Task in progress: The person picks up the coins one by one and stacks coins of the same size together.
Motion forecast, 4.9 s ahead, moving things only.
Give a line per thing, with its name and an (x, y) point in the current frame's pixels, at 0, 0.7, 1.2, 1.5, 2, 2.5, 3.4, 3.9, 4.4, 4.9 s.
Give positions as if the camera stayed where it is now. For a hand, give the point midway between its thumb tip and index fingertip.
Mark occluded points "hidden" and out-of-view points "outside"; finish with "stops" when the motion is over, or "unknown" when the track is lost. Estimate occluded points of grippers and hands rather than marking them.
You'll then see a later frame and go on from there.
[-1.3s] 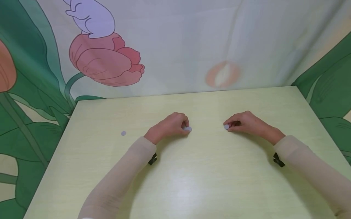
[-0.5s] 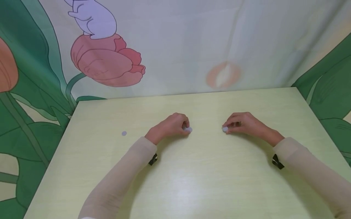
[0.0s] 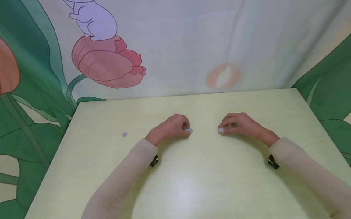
small silver coin: (220, 130) (210, 129) (203, 129) (202, 129) (200, 128) (197, 131) stops
left hand: (184, 129) (184, 129) (184, 129) (184, 129) (184, 129) (184, 129) (184, 129) (183, 128) (154, 123) (122, 131)
right hand: (213, 128) (203, 128) (197, 128) (196, 128) (193, 127) (190, 130) stops

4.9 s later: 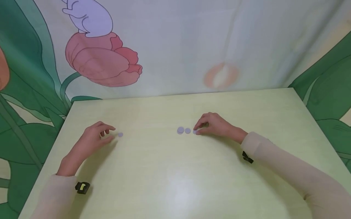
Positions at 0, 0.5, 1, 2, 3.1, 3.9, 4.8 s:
small silver coin: (121, 134) (121, 134) (121, 135) (124, 129) (138, 123) (153, 119) (164, 120)
left hand: (118, 131) (123, 133) (125, 133) (127, 129) (140, 121) (152, 118) (162, 120)

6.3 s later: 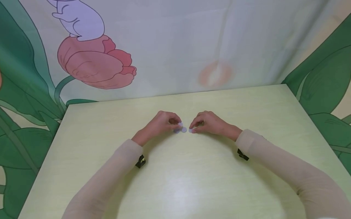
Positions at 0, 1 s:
small silver coin: (180, 125) (189, 126)
left hand: (176, 124) (183, 126)

